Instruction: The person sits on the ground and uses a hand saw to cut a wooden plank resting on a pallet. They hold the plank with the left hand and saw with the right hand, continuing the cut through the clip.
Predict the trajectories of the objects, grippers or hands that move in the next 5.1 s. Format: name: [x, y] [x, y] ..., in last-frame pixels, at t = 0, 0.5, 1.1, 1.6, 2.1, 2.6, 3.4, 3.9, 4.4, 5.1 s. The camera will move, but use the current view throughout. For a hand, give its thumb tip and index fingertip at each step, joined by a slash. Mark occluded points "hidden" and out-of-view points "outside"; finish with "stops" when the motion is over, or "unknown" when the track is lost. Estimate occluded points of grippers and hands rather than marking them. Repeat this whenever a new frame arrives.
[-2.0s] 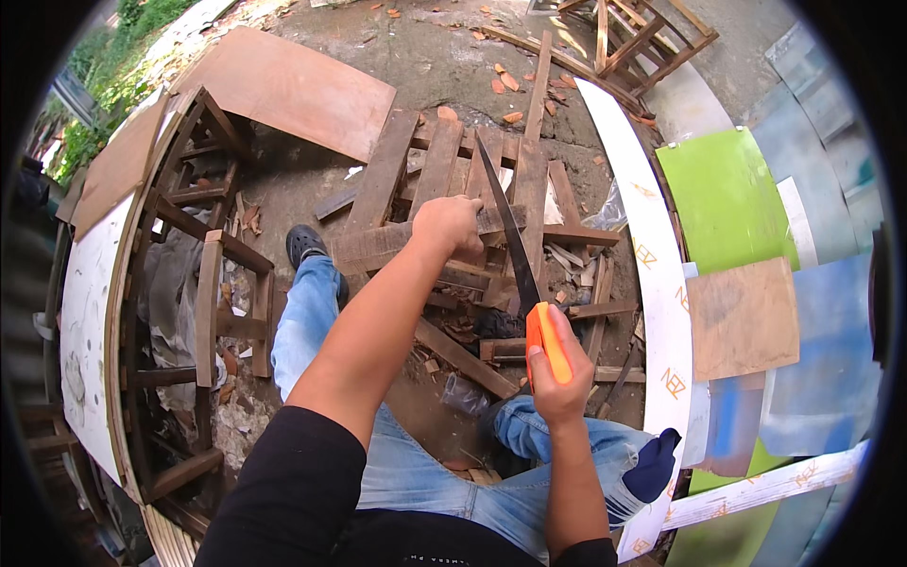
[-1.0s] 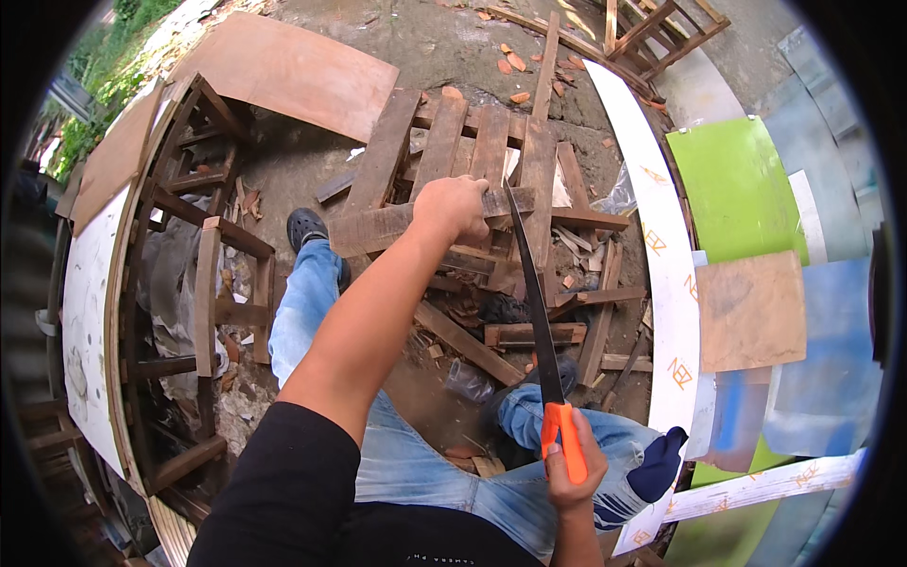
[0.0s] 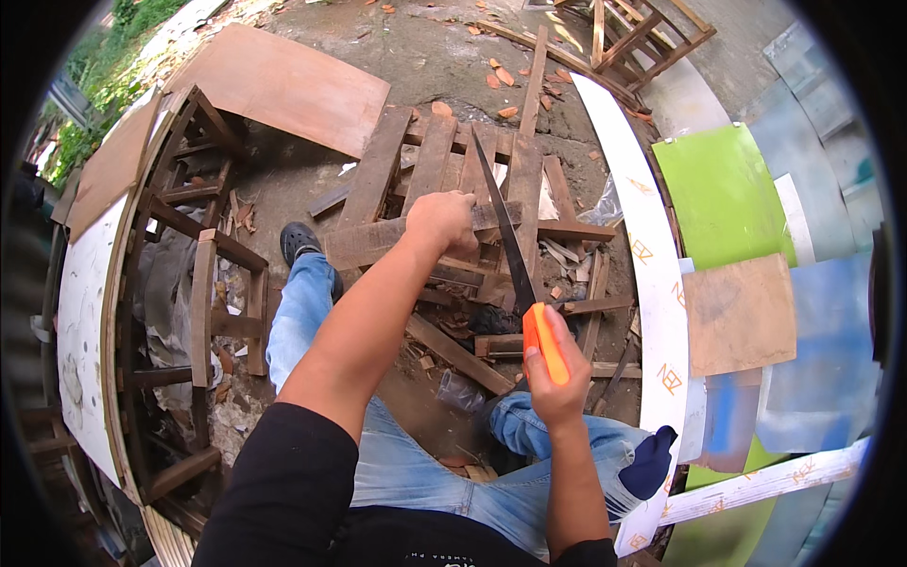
hand saw with orange handle: [520, 276] [520, 282] [525, 287] [538, 355] [522, 301] [518, 258] [525, 302] [527, 277] [534, 318] [536, 289]
right hand: [534, 356]/[548, 318] [537, 357]/[551, 317] [545, 364]/[559, 322] [551, 451]/[571, 409] [529, 387]/[546, 348] [528, 338]/[545, 295] [535, 388]/[555, 348] [539, 357]/[555, 315] [545, 407]/[564, 365] [549, 372]/[567, 330]

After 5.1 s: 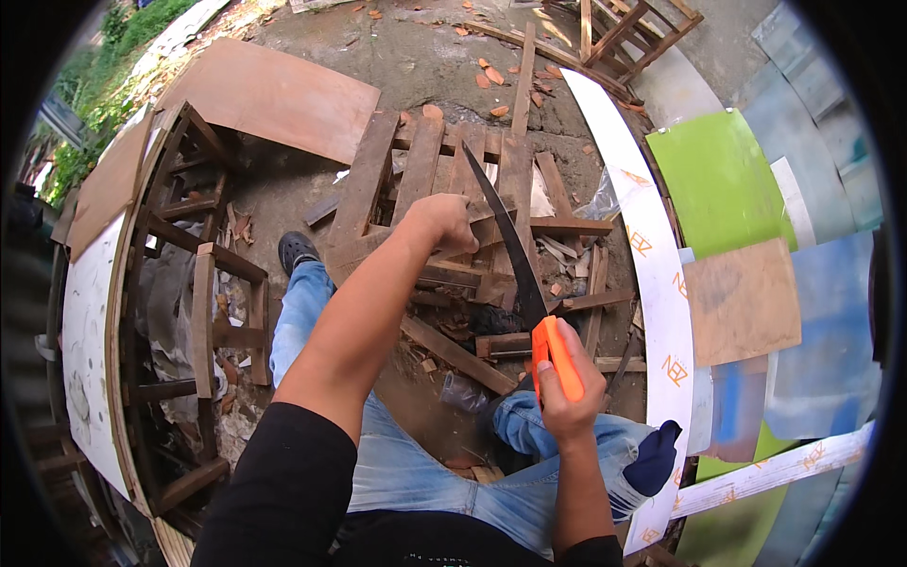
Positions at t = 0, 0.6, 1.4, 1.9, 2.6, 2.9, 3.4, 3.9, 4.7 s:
hand saw with orange handle: [529, 288] [538, 316] [548, 337] [551, 335] [542, 328] [542, 356] [529, 305] [533, 287] [535, 286]
short wooden plank: [422, 244] [426, 245] [427, 245] [431, 234] [430, 244] [431, 245] [434, 245] [437, 239] [435, 224]
left hand: [471, 251]/[458, 209] [475, 260]/[465, 217] [467, 255]/[461, 211] [476, 249]/[478, 201] [477, 262]/[469, 227] [479, 259]/[472, 229] [477, 263]/[477, 234] [483, 259]/[479, 229] [471, 257]/[465, 202]
right hand: [546, 371]/[562, 327] [560, 398]/[574, 357] [559, 431]/[579, 393] [565, 426]/[581, 388] [563, 412]/[567, 382] [561, 443]/[568, 412] [533, 387]/[550, 352] [551, 355]/[559, 324] [552, 358]/[556, 326]

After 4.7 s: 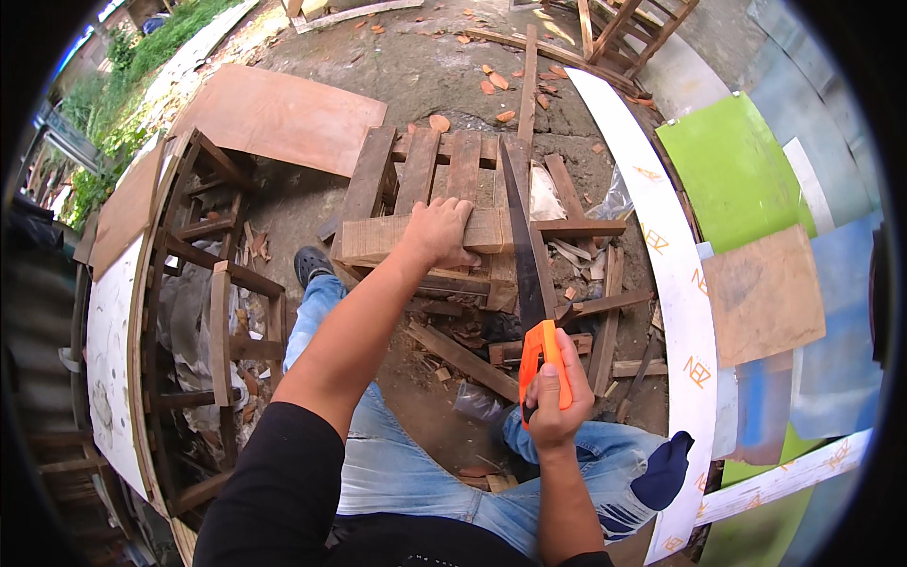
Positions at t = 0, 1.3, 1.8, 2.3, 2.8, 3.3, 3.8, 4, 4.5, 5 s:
hand saw with orange handle: [530, 291] [518, 272] [522, 286] [537, 349] [530, 301] [523, 260] [538, 354] [568, 352] [556, 346] [527, 279]
short wooden plank: [437, 234] [438, 241] [436, 243] [439, 242] [440, 241] [441, 246] stops
left hand: [473, 265]/[465, 210] [473, 254]/[471, 218] [471, 255]/[473, 220] [472, 254]/[476, 221] [473, 249]/[472, 218] [475, 256]/[478, 225] [476, 253]/[476, 222] [473, 251]/[475, 222] [476, 252]/[476, 222] [479, 255]/[482, 228]
right hand: [548, 365]/[555, 331] [533, 327]/[543, 294] [544, 345]/[549, 315] [562, 430]/[569, 396] [554, 370]/[559, 339] [545, 300]/[549, 273] [577, 436]/[580, 400] [597, 422]/[602, 388] [582, 433]/[593, 392] [553, 327]/[560, 298]

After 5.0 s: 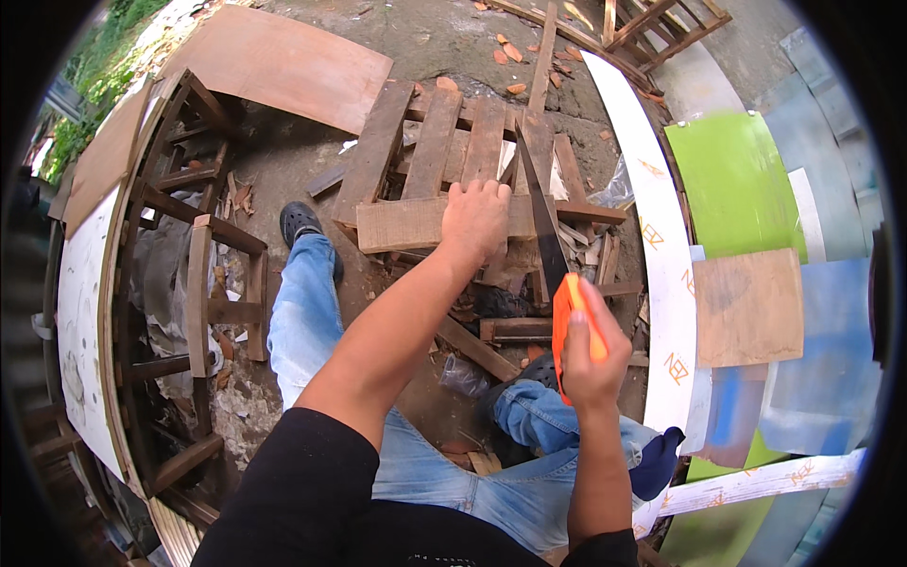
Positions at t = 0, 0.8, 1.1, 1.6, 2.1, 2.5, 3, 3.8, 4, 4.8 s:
hand saw with orange handle: [554, 265] [547, 232] [566, 328] [555, 250] [556, 242] [568, 339] [556, 269] [565, 336] [565, 306] [555, 252]
right hand: [578, 319]/[583, 289] [567, 268]/[573, 242] [583, 409]/[590, 375] [575, 306]/[582, 279] [577, 292]/[579, 269] [589, 422]/[594, 388] [575, 335]/[581, 305] [578, 417]/[588, 383] [584, 373]/[590, 340] [572, 316]/[576, 286]

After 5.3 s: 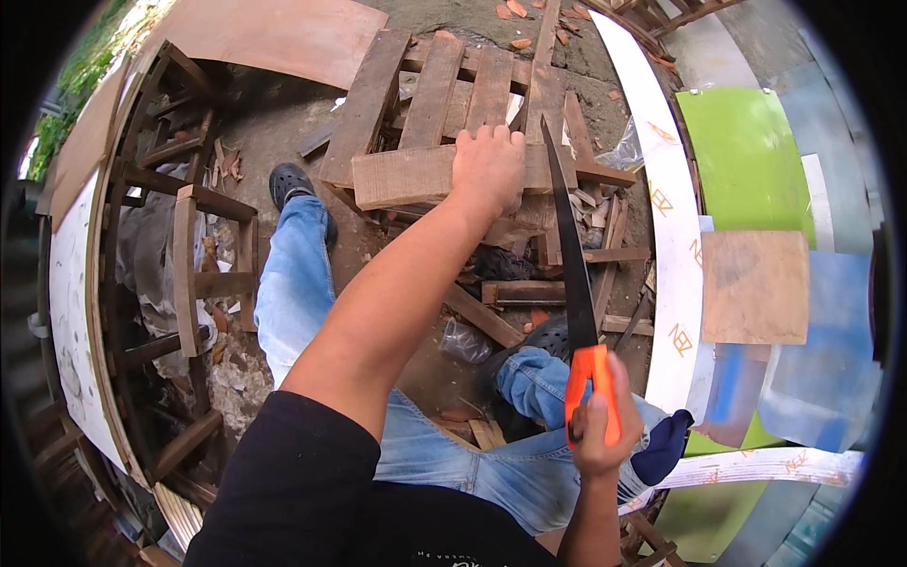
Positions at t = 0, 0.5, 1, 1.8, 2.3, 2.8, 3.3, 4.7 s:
hand saw with orange handle: [578, 295] [577, 311] [574, 242] [579, 301] [573, 239] [579, 221] [582, 281] [578, 219]
right hand: [594, 380]/[602, 343] [592, 411]/[602, 373] [590, 331]/[596, 299] [596, 403]/[603, 368] [595, 328]/[600, 295] [605, 295]/[605, 266] [602, 363]/[606, 328] [607, 294]/[608, 265]

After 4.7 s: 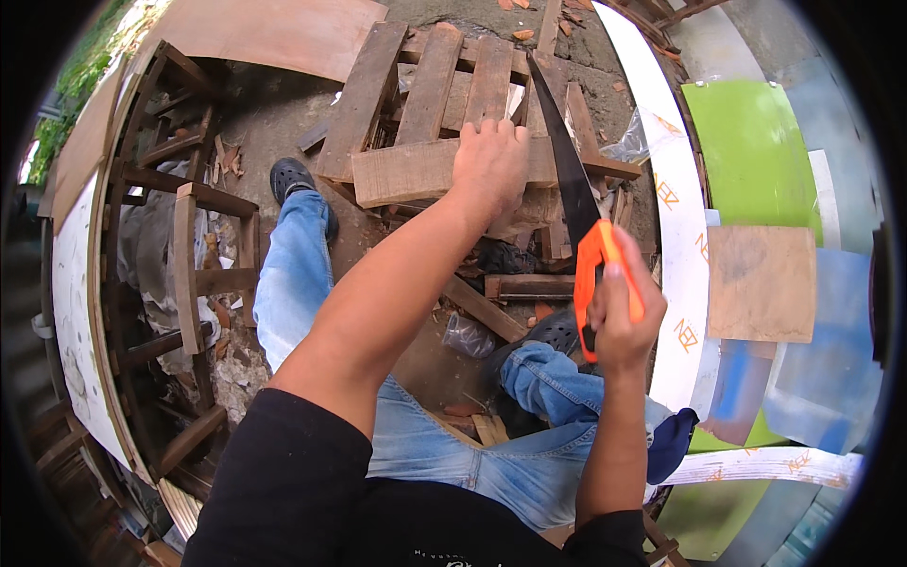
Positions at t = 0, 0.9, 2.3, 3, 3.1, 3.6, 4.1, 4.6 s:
hand saw with orange handle: [581, 213] [582, 258] [588, 302] [593, 321] [592, 319] [593, 279] [585, 213] [588, 216]
right hand: [611, 291]/[612, 261] [603, 352]/[610, 312] [610, 408]/[618, 366] [613, 415]/[622, 369] [617, 405]/[625, 359] [622, 364]/[625, 324] [615, 275]/[617, 244] [622, 287]/[620, 252]

